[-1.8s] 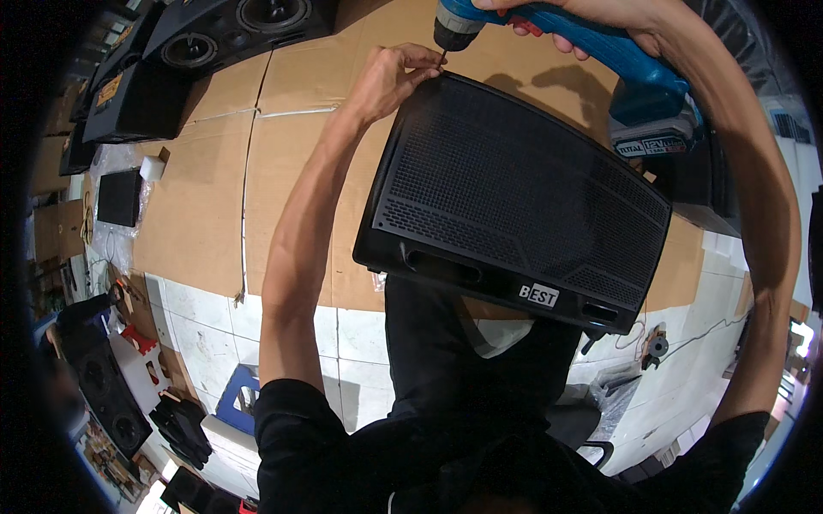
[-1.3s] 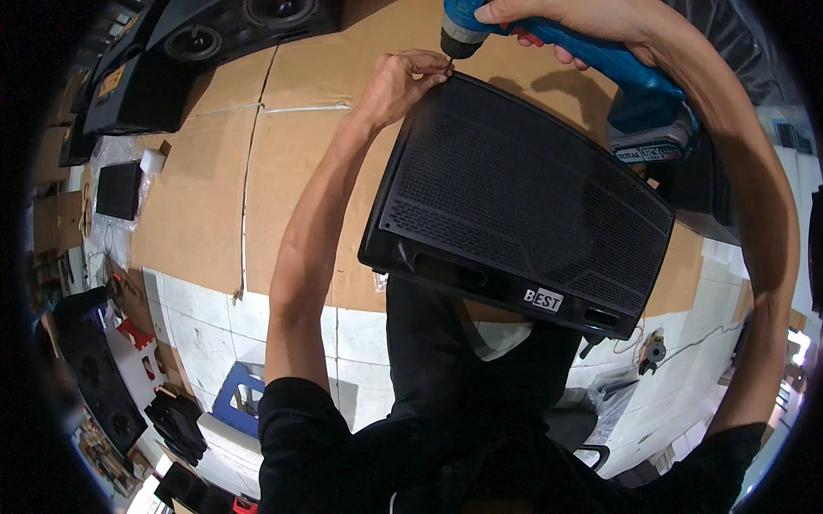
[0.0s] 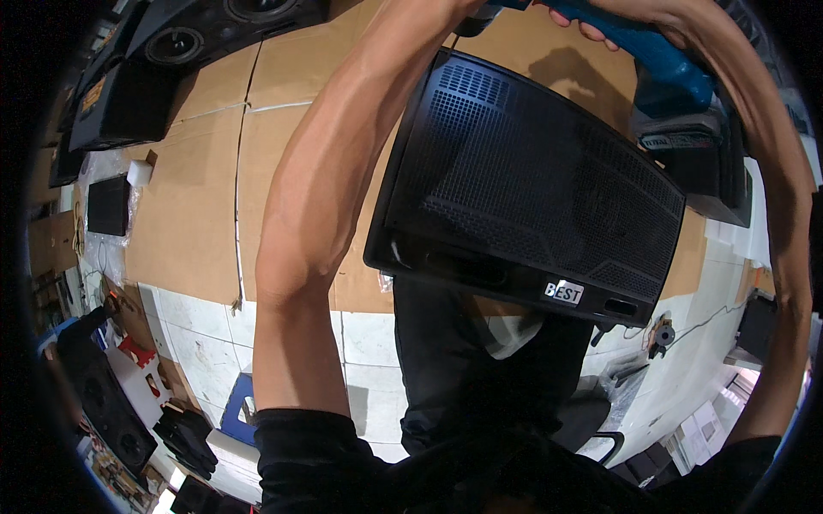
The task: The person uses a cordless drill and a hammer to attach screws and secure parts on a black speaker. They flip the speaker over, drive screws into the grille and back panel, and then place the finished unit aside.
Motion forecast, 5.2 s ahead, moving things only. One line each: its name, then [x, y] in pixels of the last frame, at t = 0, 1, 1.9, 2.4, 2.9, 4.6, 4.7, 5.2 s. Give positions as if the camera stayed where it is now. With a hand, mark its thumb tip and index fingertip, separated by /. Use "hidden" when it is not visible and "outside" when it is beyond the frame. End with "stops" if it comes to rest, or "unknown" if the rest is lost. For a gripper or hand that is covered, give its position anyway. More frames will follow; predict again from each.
teal cordless drill: [617, 36] [602, 29] outside [808, 275] [642, 402] [632, 312] [629, 311] [636, 317]
left hand: outside outside outside [578, 212]/[575, 195] [617, 216]/[611, 210] [594, 273]/[587, 222] stops
right hand: outside/[546, 3] outside [496, 1]/outside [786, 250]/[771, 200] [643, 398]/[630, 386] [627, 313]/[635, 296] [627, 312]/[633, 295] [600, 320]/[609, 311]

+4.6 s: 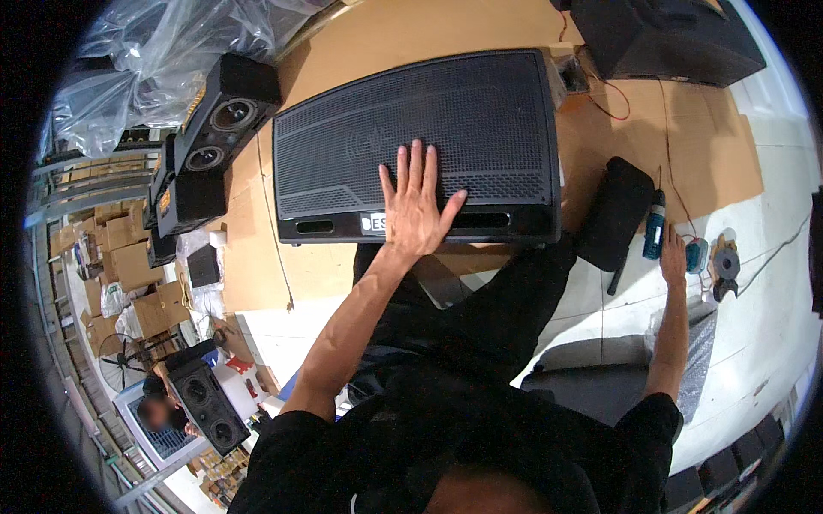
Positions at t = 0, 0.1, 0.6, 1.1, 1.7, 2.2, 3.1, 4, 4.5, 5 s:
soft-faced hammer with steel shaft: [616, 279] [616, 279] [619, 272] [643, 258] [677, 238] [559, 327] [349, 150] [378, 91] [410, 113] [339, 237]
small clear plastic bag of fasteners: hidden hidden hidden hidden [371, 257] [340, 268] [377, 180] [405, 147] [419, 144] [362, 227]
left hand: [464, 195]/[427, 151] [464, 194]/[427, 149] [458, 189]/[427, 153] [392, 295]/[386, 283] [386, 259]/[377, 245] [350, 271]/[344, 263] [384, 185]/[368, 151] [406, 157]/[399, 130] [371, 164]/[367, 148] [390, 231]/[375, 185]
right hand: [668, 246]/[669, 221] [669, 245]/[667, 221] [628, 261]/[639, 248] [655, 258]/[658, 266] [696, 252]/[704, 252] [600, 340]/[594, 342] [411, 163]/[428, 172] [432, 139]/[443, 147] [446, 135]/[458, 140] [409, 218]/[410, 223]

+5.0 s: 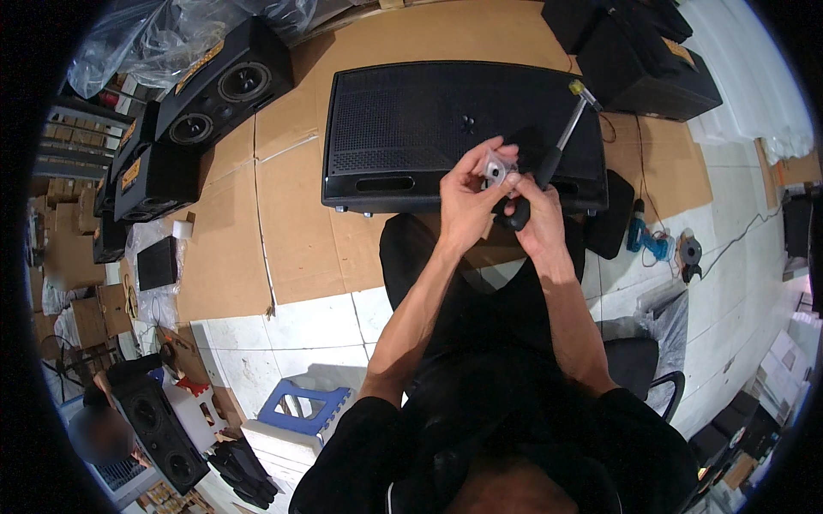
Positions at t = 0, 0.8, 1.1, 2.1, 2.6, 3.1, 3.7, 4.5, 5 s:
soft-faced hammer with steel shaft: [561, 144] [581, 215] [606, 216] [566, 227] [535, 225] [522, 208] [508, 202] [498, 203] [491, 196]
small clear plastic bag of fasteners: [495, 171] [365, 271] hidden hidden hidden hidden [360, 269] stops
left hand: [516, 179]/[501, 140] [377, 272]/[359, 263] [352, 233]/[342, 231] [338, 174]/[334, 168] [338, 176]/[334, 169] [343, 176]/[339, 170] [348, 173]/[343, 170] [348, 174]/[345, 174] [342, 172]/[332, 173]
right hand: [520, 175]/[515, 181] [550, 284]/[552, 283] [572, 280]/[563, 288] [558, 272]/[549, 282] [533, 274]/[527, 282] [522, 262]/[520, 269] [510, 253]/[510, 261] [503, 252]/[503, 258] [497, 248]/[496, 256]

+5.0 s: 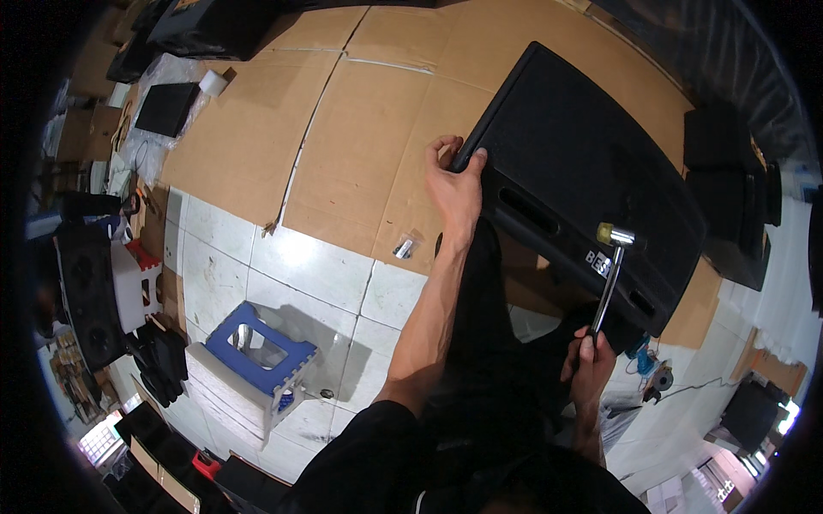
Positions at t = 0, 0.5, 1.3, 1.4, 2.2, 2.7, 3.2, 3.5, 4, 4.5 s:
soft-faced hammer with steel shaft: [608, 285] [601, 273] [605, 284] [608, 286] [590, 285] [597, 297] [600, 294] [591, 295] [521, 191] [527, 188]
small black grille fastener: [482, 150] [475, 145] [477, 147] [476, 146] [469, 146] [468, 142] [471, 139] [470, 140] hidden hidden
left hand: [479, 149]/[461, 139] [476, 146]/[463, 137] [478, 147]/[457, 135] [477, 147]/[456, 135] [472, 146]/[465, 133] [469, 144]/[464, 132] [472, 140]/[464, 129] [471, 140]/[464, 131] [466, 268]/[442, 251] [474, 269]/[453, 250]
right hand: [588, 336]/[577, 337] [578, 330]/[569, 329] [583, 333]/[572, 334] [583, 334]/[572, 335] [567, 334]/[557, 335] [571, 344]/[561, 345] [571, 346]/[561, 346] [566, 349]/[556, 351] [532, 240]/[536, 243] [539, 234]/[548, 243]

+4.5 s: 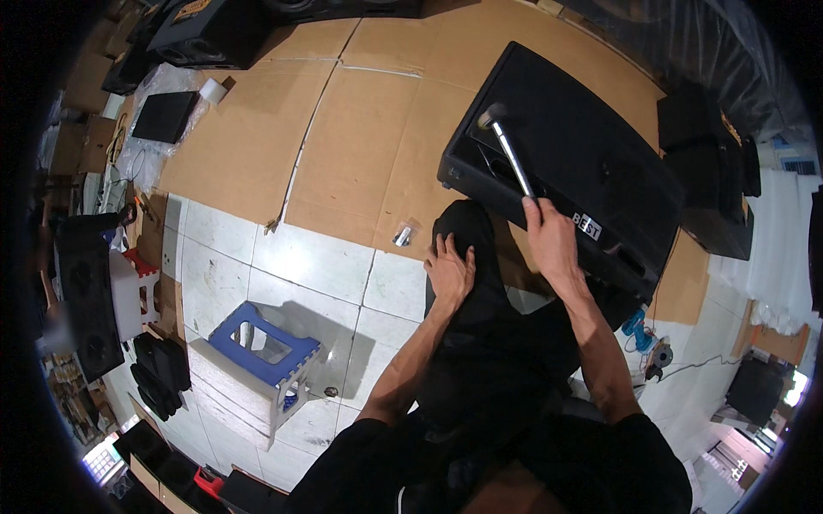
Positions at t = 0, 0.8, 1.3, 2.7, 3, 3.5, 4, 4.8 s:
soft-faced hammer with steel shaft: [514, 162] [513, 158] [561, 180] [617, 355] [615, 353] [620, 352] [634, 339] [635, 337]
left hand: [471, 249]/[450, 234] [470, 251]/[450, 236] [464, 246]/[449, 232] [644, 256]/[645, 251] [640, 256]/[639, 254] [641, 257]/[639, 250] [632, 244]/[628, 233] [638, 255]/[635, 246]
right hand: [529, 200]/[537, 210] [526, 198]/[535, 206] [567, 227]/[564, 239] [606, 370]/[589, 368] [604, 368]/[588, 366] [607, 367]/[591, 366] [620, 355]/[603, 357] [621, 355]/[604, 354]

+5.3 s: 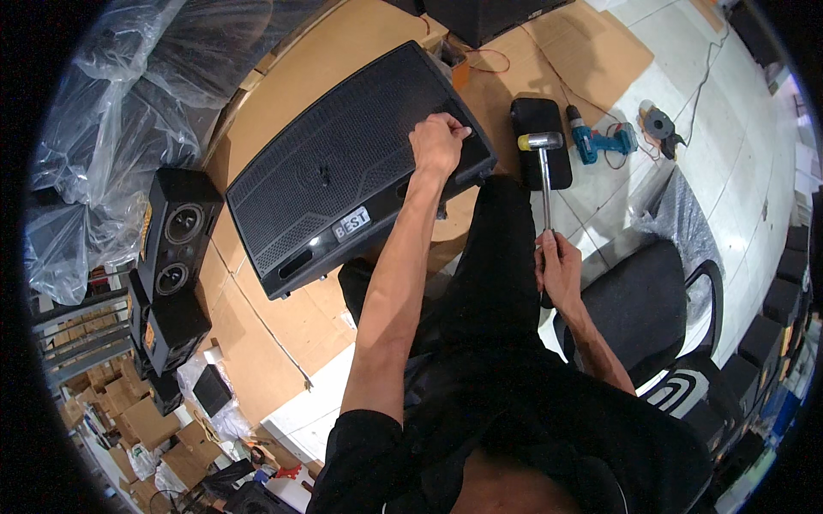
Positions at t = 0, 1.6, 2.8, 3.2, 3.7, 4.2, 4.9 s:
soft-faced hammer with steel shaft: [547, 195] [510, 174] [507, 163] [510, 161] [516, 147] [528, 139] [534, 190]
left hand: [467, 134]/[455, 132] [466, 132]/[462, 132] [407, 154]/[402, 149] [410, 153]/[403, 147] [410, 152]/[403, 147] [410, 154]/[404, 149] [354, 179]/[349, 176]
right hand: [547, 233]/[536, 247] [520, 206]/[524, 213] [524, 197]/[535, 197] [530, 197]/[542, 200] [533, 189]/[545, 194] [535, 189]/[544, 197] [540, 231]/[540, 250]

